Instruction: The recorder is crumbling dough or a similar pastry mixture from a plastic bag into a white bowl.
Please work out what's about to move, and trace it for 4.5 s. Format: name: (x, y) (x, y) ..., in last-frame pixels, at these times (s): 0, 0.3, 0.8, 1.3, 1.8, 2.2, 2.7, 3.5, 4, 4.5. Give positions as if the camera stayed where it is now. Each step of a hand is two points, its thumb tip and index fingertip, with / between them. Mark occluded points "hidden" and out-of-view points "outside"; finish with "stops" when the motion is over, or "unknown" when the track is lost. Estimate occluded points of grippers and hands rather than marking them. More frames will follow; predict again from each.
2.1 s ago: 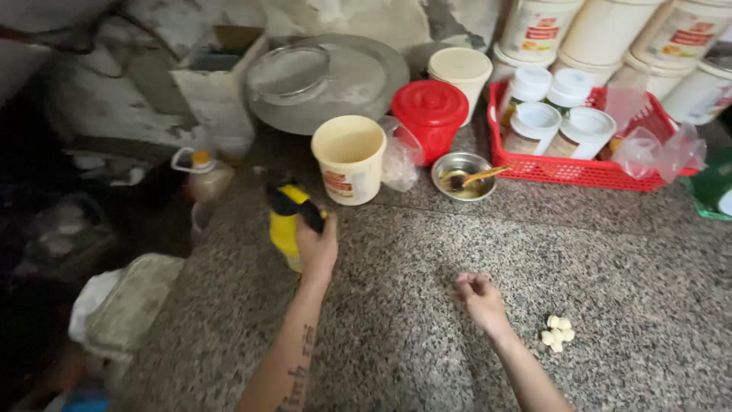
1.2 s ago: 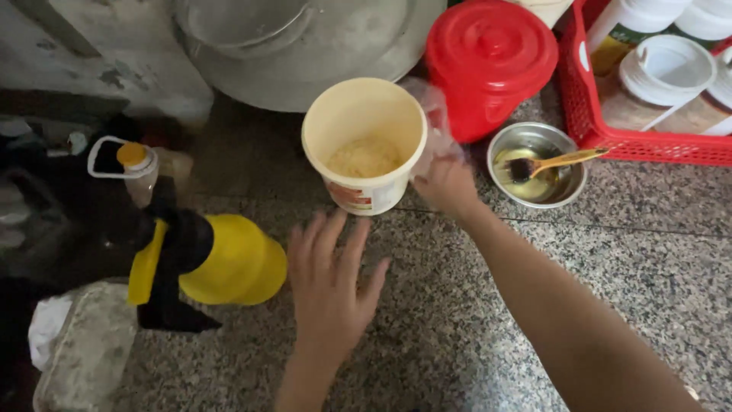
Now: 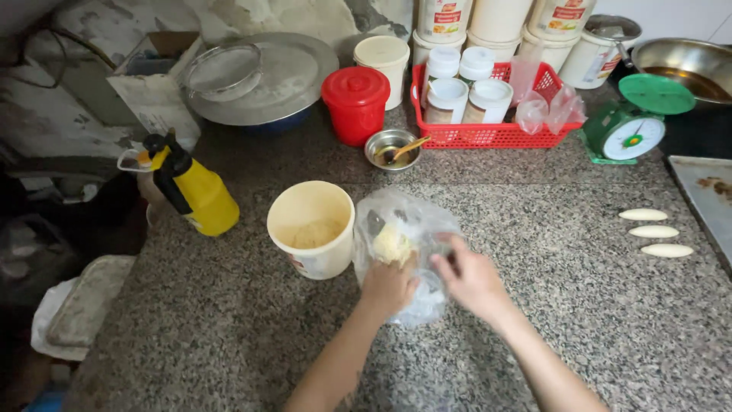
cream plastic tub: (312, 229) (312, 229) (312, 229) (312, 229) (312, 229) (351, 217) (382, 246) (405, 243) (387, 238) (384, 245)
clear plastic bag of dough crumbs: (405, 252) (444, 246) (466, 244) (467, 240) (464, 236) (478, 228) (473, 206) (490, 199) stops
small clump of pale dough: hidden hidden hidden hidden hidden hidden (465, 207) (504, 200) (448, 211) (423, 222)
left hand: (416, 278)/(411, 253) (438, 300)/(451, 270) (427, 271)/(438, 230) (435, 271)/(411, 208) (400, 235)/(390, 196) (385, 263)/(382, 239) (416, 293)/(424, 266) (432, 294)/(436, 278) (417, 295)/(417, 284) (346, 225)/(346, 191)
right hand: (435, 255)/(436, 237) (436, 252)/(419, 214) (457, 262)/(453, 217) (495, 237)/(482, 207) (448, 265)/(457, 249) (485, 291)/(469, 262) (475, 209)/(462, 203) (512, 200)/(505, 190) (459, 194)/(440, 192) (433, 203)/(410, 208)

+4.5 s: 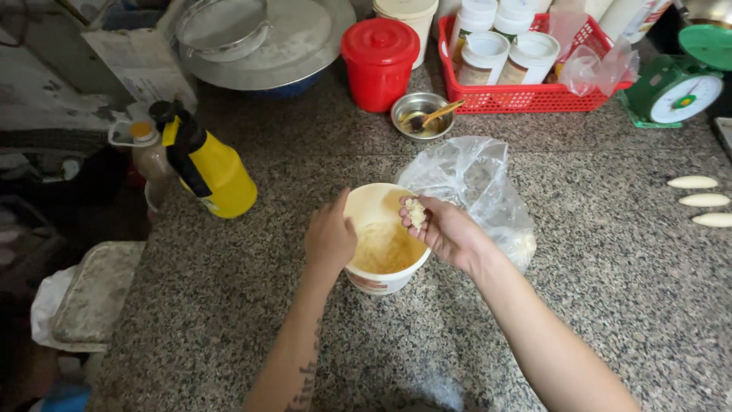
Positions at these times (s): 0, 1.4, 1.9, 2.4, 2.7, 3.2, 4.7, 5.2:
cream plastic tub: (383, 238) (549, 297) stops
small clump of pale dough: (415, 212) (582, 274) (584, 262) (592, 270) (606, 272) (617, 273) (615, 273) (599, 276)
left hand: (348, 220)/(345, 191) (583, 270)/(597, 258) (582, 256)/(591, 252) (574, 251)/(577, 253) (578, 255)/(579, 257) (572, 245)/(574, 245) (575, 255)/(574, 256) (576, 261)/(574, 264)
right hand: (423, 194)/(403, 200) (597, 263)/(578, 246) (604, 265)/(591, 246) (600, 269)/(594, 248) (592, 260)/(590, 260) (610, 259)/(603, 260) (612, 263)/(603, 263) (587, 264)/(584, 266)

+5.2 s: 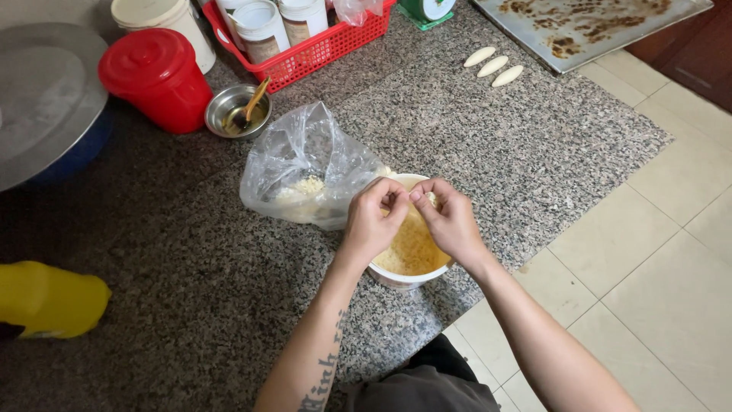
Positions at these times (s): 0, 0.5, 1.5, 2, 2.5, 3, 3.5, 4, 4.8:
small clump of pale dough: (427, 198) (431, 187) (419, 193) (422, 191) (430, 185) (425, 197) (427, 194) (437, 189) (436, 181)
left hand: (405, 196)/(405, 199) (403, 195)/(398, 188) (411, 193)/(412, 192) (416, 196)/(412, 193) (381, 177)/(390, 180) (404, 189)/(409, 190) (407, 192)/(408, 192) (394, 186)/(399, 189) (376, 179)/(381, 184)
right hand: (412, 194)/(412, 197) (420, 186)/(420, 175) (425, 191)/(414, 187) (429, 189)/(419, 186) (437, 183)/(428, 178) (409, 197)/(406, 194) (410, 192)/(410, 193) (427, 182)/(422, 188) (435, 179)/(430, 182)

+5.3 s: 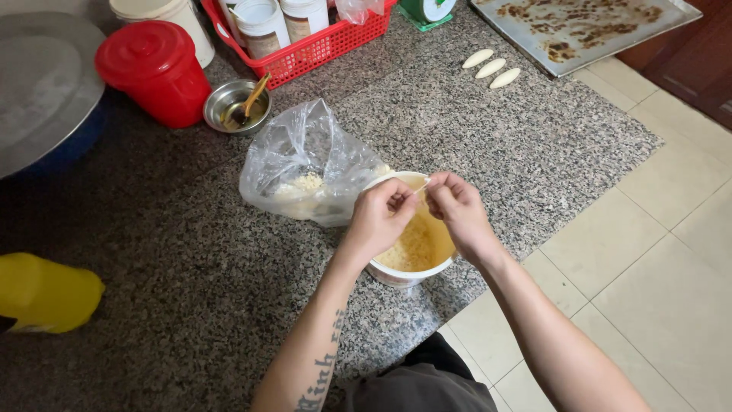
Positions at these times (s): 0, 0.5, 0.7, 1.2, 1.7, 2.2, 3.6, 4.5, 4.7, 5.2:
small clump of pale dough: (427, 187) (417, 193) (426, 199) (426, 197) (435, 196) (429, 200) (438, 197) (425, 198) (428, 198) (438, 184)
left hand: (416, 200)/(415, 199) (403, 195)/(408, 197) (403, 197)/(404, 197) (404, 195)/(405, 195) (388, 186)/(389, 189) (398, 192)/(400, 193) (383, 178)/(387, 181) (409, 198)/(410, 199) (403, 194)/(403, 199) (373, 179)/(377, 185)
right hand: (430, 183)/(427, 187) (420, 192)/(413, 197) (413, 202)/(411, 201) (410, 199)/(410, 200) (420, 194)/(419, 197) (413, 198)/(411, 199) (424, 195)/(424, 197) (416, 200)/(412, 203) (420, 197)/(416, 203) (442, 179)/(435, 189)

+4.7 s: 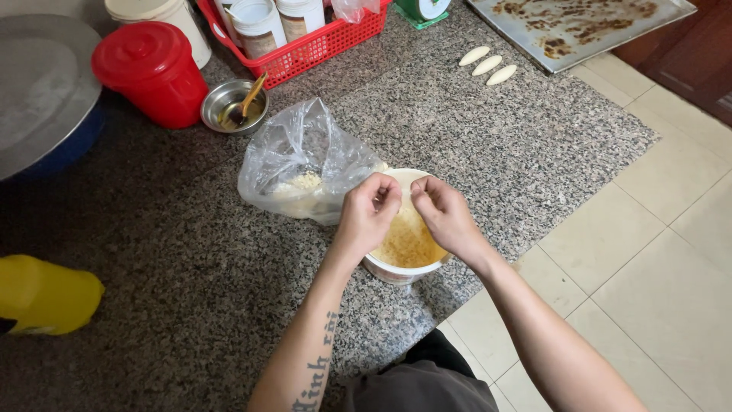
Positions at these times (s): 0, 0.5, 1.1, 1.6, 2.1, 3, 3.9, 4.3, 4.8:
small clump of pale dough: (423, 195) (433, 181) (427, 185) (434, 178) (420, 195) (423, 185) (415, 192) (421, 195) (424, 193)
left hand: (398, 191)/(398, 196) (368, 176)/(372, 182) (388, 187)/(388, 190) (400, 195)/(398, 197) (411, 203)/(409, 192) (389, 180)/(393, 183) (405, 193)/(406, 190) (395, 187)/(397, 190) (393, 197)/(392, 187)
right hand: (415, 194)/(411, 200) (437, 175)/(429, 185) (427, 181)/(419, 191) (433, 178)/(424, 188) (426, 186)/(417, 162) (422, 183)/(418, 189) (414, 190)/(408, 195) (408, 197)/(404, 197) (418, 189)/(414, 189)

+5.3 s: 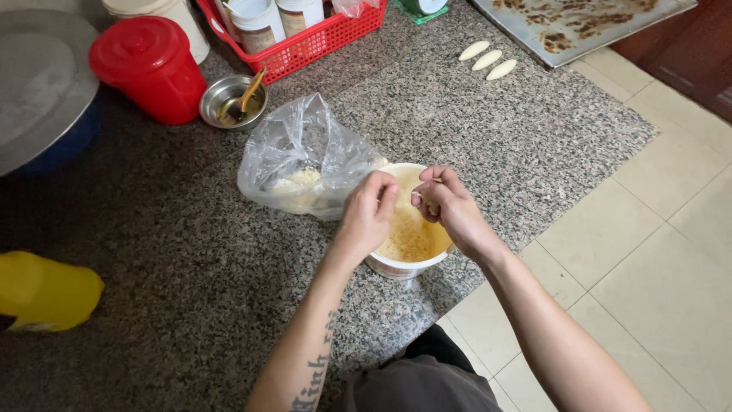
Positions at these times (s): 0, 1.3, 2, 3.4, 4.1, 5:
small clump of pale dough: (420, 196) (415, 188) (423, 196) (430, 196) (435, 196) (427, 199)
right hand: (427, 187)/(424, 173) (421, 188)/(413, 188) (408, 196)/(405, 197) (413, 191)/(412, 193) (416, 191)/(413, 190) (411, 197)/(411, 199)

